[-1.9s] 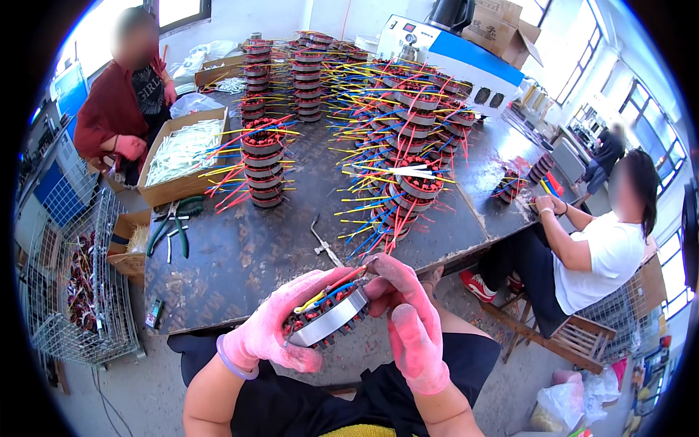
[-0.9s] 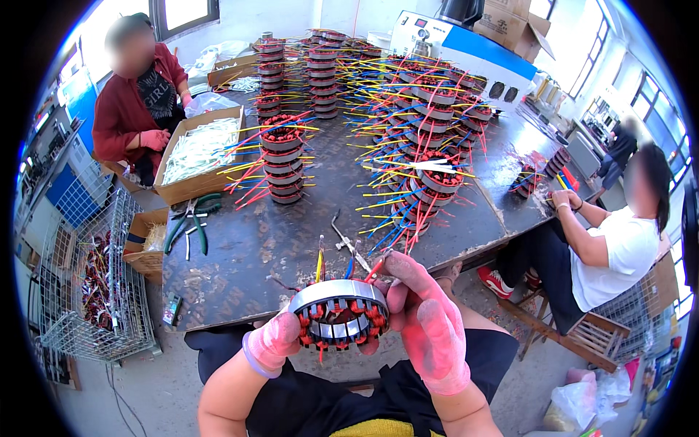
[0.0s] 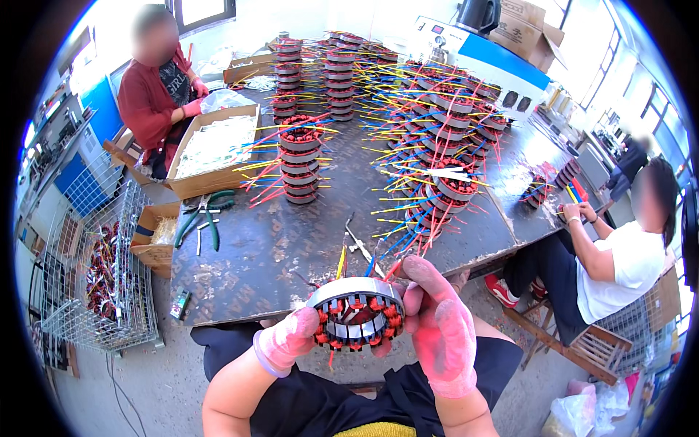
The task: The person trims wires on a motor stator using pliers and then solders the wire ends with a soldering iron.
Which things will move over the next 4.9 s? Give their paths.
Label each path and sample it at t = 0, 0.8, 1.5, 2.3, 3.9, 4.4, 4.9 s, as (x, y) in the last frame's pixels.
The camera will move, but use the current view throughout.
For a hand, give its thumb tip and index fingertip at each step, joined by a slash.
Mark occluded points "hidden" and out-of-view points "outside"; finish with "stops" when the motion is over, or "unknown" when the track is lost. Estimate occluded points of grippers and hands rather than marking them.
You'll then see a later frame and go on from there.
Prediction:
motor stator with red windings and colored wires: (355, 312) (362, 310) (347, 318) (347, 318) (310, 275) (307, 269) (307, 269)
green-handled cutting pliers: (200, 220) (200, 220) (200, 220) (200, 220) (200, 220) (209, 218) (267, 223)
right hand: (448, 305)/(406, 263) (452, 300)/(415, 261) (465, 325)/(408, 277) (455, 321)/(423, 262) (381, 326)/(369, 300) (375, 332)/(362, 312) (344, 351)/(356, 284)

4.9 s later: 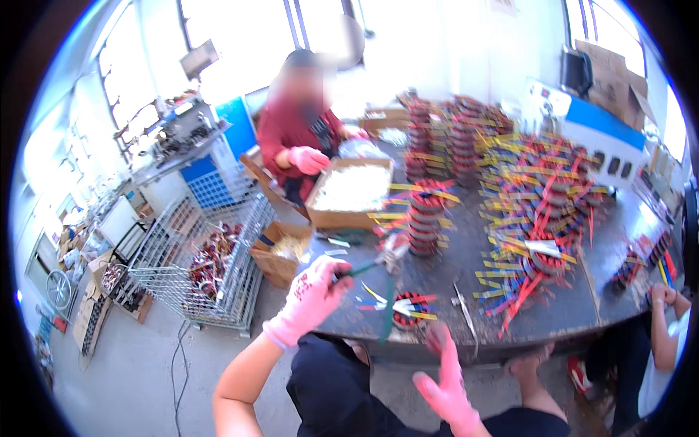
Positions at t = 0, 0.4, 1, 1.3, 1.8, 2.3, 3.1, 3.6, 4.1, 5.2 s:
motor stator with red windings and colored wires: (410, 310) (410, 310) (406, 315) (408, 313) (409, 314) (411, 315) (414, 348) (414, 348) (412, 332) (414, 309)
green-handled cutting pliers: (382, 268) (463, 375) (427, 387) (427, 372) (427, 371) (430, 371) (422, 404) (420, 405) (441, 414) (285, 269)
left hand: (348, 282)/(345, 267) (423, 389)/(430, 373) (401, 337)/(412, 289) (409, 332)/(413, 284) (412, 337)/(412, 284) (410, 337)/(414, 287) (407, 364)/(426, 327) (405, 362)/(427, 327) (408, 355)/(421, 309) (278, 296)/(272, 301)
right hand: (413, 378)/(440, 329) (442, 391)/(430, 373) (418, 398)/(403, 393) (420, 387)/(398, 379) (420, 386)/(398, 379) (420, 384)/(399, 381) (415, 412)/(396, 420) (408, 415)/(396, 417) (426, 425)/(420, 418) (323, 288)/(331, 279)

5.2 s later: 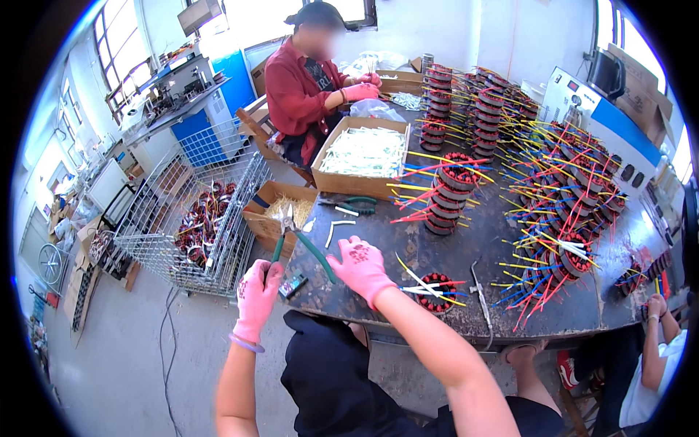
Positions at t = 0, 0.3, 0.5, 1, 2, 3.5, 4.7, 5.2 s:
green-handled cutting pliers: (293, 238) (297, 231) (316, 221) (330, 218) stops
slim metal soldering torch: (481, 292) (481, 292) (481, 292) (481, 292) (476, 381) (503, 363) (515, 334) (483, 343)
short white insulating sleeves: (333, 227) (332, 235) (337, 214) (348, 219) stops
left hand: (281, 268)/(274, 273) (283, 259)/(276, 263) (299, 244)/(291, 250) (308, 226)/(299, 225) (489, 369)/(491, 358) (512, 326)/(512, 318) (467, 323)/(469, 324) (446, 336)/(450, 318)
right hand: (332, 259)/(341, 249) (340, 236)/(343, 232) (345, 222)/(346, 219) (448, 340)/(448, 331) (485, 397)/(455, 401) (504, 389)/(491, 387) (511, 356)/(501, 355) (470, 363)/(457, 365)

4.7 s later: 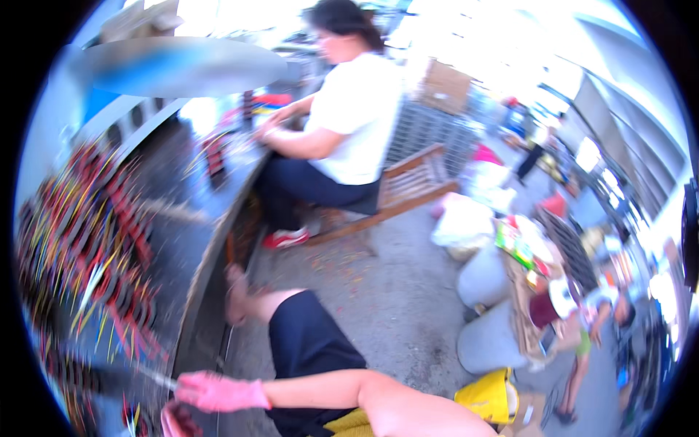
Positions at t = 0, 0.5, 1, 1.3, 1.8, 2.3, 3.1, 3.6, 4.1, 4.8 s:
slim metal soldering torch: (166, 381) (174, 412) (182, 425) (192, 435) outside (194, 430) (180, 409) (198, 436) outside outside
left hand: (166, 410)/(173, 401) (185, 423)/(171, 412) (194, 430)/(178, 417) outside/(192, 435) outside unknown
right hand: (182, 395)/(185, 398) (191, 430)/outside outside outside outside (207, 430)/(204, 431) (197, 416)/(199, 418) outside outside outside

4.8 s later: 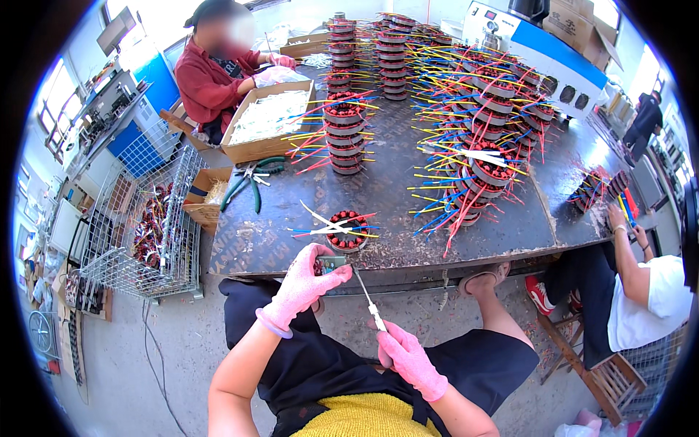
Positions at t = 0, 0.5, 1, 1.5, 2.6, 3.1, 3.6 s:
slim metal soldering torch: (374, 311) (373, 310) (372, 312) (374, 310) (389, 296) stops
small green lighter: (332, 264) (329, 266) (331, 267) (321, 260) (215, 253) stops
left hand: (339, 275)/(329, 256) (345, 273)/(332, 260) (338, 276)/(327, 259) (324, 260)/(322, 255) (368, 289)/(388, 295) stops
right hand: (381, 334)/(369, 325) (380, 334)/(367, 325) (380, 334)/(366, 324) (383, 332)/(368, 323) (405, 318)/(380, 321) stops

